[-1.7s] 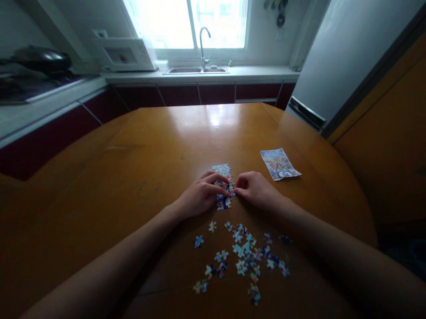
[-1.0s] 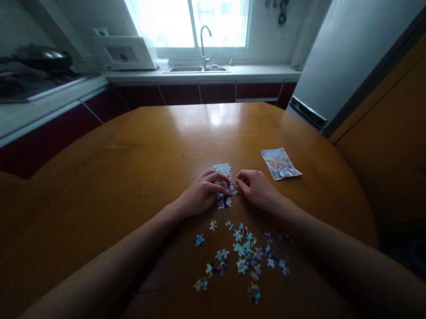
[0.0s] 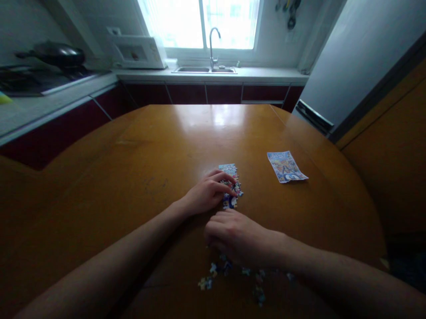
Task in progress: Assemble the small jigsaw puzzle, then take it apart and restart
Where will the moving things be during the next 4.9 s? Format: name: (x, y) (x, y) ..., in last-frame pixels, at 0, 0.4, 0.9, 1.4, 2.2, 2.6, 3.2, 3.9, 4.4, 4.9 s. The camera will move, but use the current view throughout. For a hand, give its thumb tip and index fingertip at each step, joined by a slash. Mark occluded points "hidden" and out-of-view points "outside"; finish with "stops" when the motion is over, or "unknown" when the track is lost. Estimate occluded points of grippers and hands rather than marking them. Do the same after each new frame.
blue jigsaw piece: (224, 211) (241, 188) (240, 197) stops
right hand: (215, 243)/(213, 248) (238, 186)/(240, 188) (243, 196)/(239, 197) (241, 195)/(238, 196) (245, 186)/(245, 188) (245, 185)/(243, 188) (245, 185)/(243, 189) (244, 186)/(243, 190) (244, 187)/(243, 191) (280, 222)/(278, 220)

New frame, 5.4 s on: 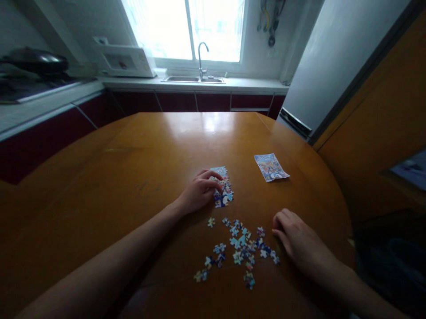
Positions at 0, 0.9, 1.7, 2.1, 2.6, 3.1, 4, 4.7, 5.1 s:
left hand: (213, 188)/(222, 194) (218, 197)/(228, 207) (217, 197)/(227, 206) (216, 198)/(231, 206) (215, 193)/(229, 199) (216, 198)/(231, 205) (214, 181)/(220, 182) stops
right hand: (278, 231)/(276, 235) (233, 200)/(231, 204) (232, 199)/(236, 200) (240, 200)/(233, 204) (239, 198)/(233, 204) (239, 203)/(231, 212) (241, 192)/(235, 197) stops

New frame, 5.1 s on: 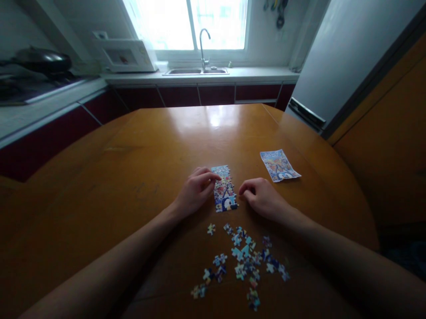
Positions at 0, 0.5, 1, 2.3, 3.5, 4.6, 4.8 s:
light blue jigsaw edge piece: (237, 253) (237, 253) (237, 253) hidden (238, 191) (232, 165) (234, 163)
left hand: (215, 181)/(221, 182) (216, 182)/(221, 183) (216, 181)/(221, 184) (217, 182)/(222, 184) (217, 182)/(224, 181) (223, 188)/(228, 176) (223, 188)/(228, 176)
right hand: (246, 192)/(239, 198) (240, 222)/(238, 230) (242, 214)/(237, 220) (242, 268)/(236, 263) (239, 191)/(240, 194) (231, 167)/(235, 165) (234, 160)/(235, 162)

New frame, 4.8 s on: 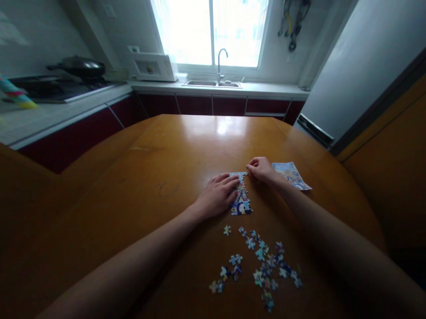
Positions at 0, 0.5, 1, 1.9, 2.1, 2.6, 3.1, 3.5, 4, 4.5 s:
right hand: (248, 168)/(248, 170) (254, 176)/(247, 176) (253, 176)/(246, 175) (254, 176)/(248, 176) (255, 176)/(249, 176) (255, 176)/(249, 176) (253, 202)/(249, 205) (254, 239)/(254, 242) (251, 244)/(247, 244) (251, 247)/(245, 244)

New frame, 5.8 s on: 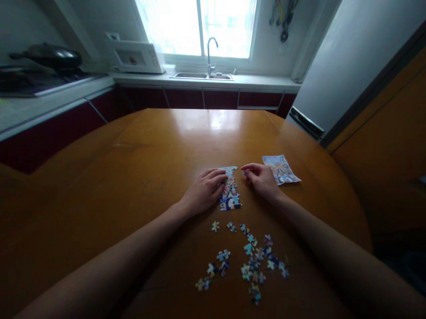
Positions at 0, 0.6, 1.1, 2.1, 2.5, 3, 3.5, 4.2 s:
pale blue jigsaw piece: (246, 175) (237, 172) (237, 170) (243, 165) (239, 169) (236, 172) stops
right hand: (244, 171)/(241, 170) (238, 169)/(237, 170) (238, 168)/(236, 168) (241, 163)/(240, 161) (240, 168)/(236, 167) (237, 169)/(235, 171) stops

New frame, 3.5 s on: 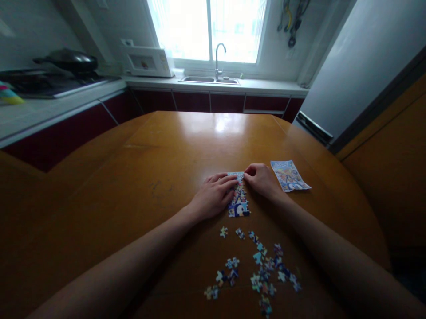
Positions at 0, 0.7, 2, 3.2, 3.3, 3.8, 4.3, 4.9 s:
right hand: (245, 174)/(244, 177) (245, 175)/(245, 177) (244, 175)/(242, 174) (246, 171)/(243, 167) (246, 172)/(244, 168) (246, 174)/(243, 174) (246, 173)/(244, 165) (244, 174)/(243, 168)

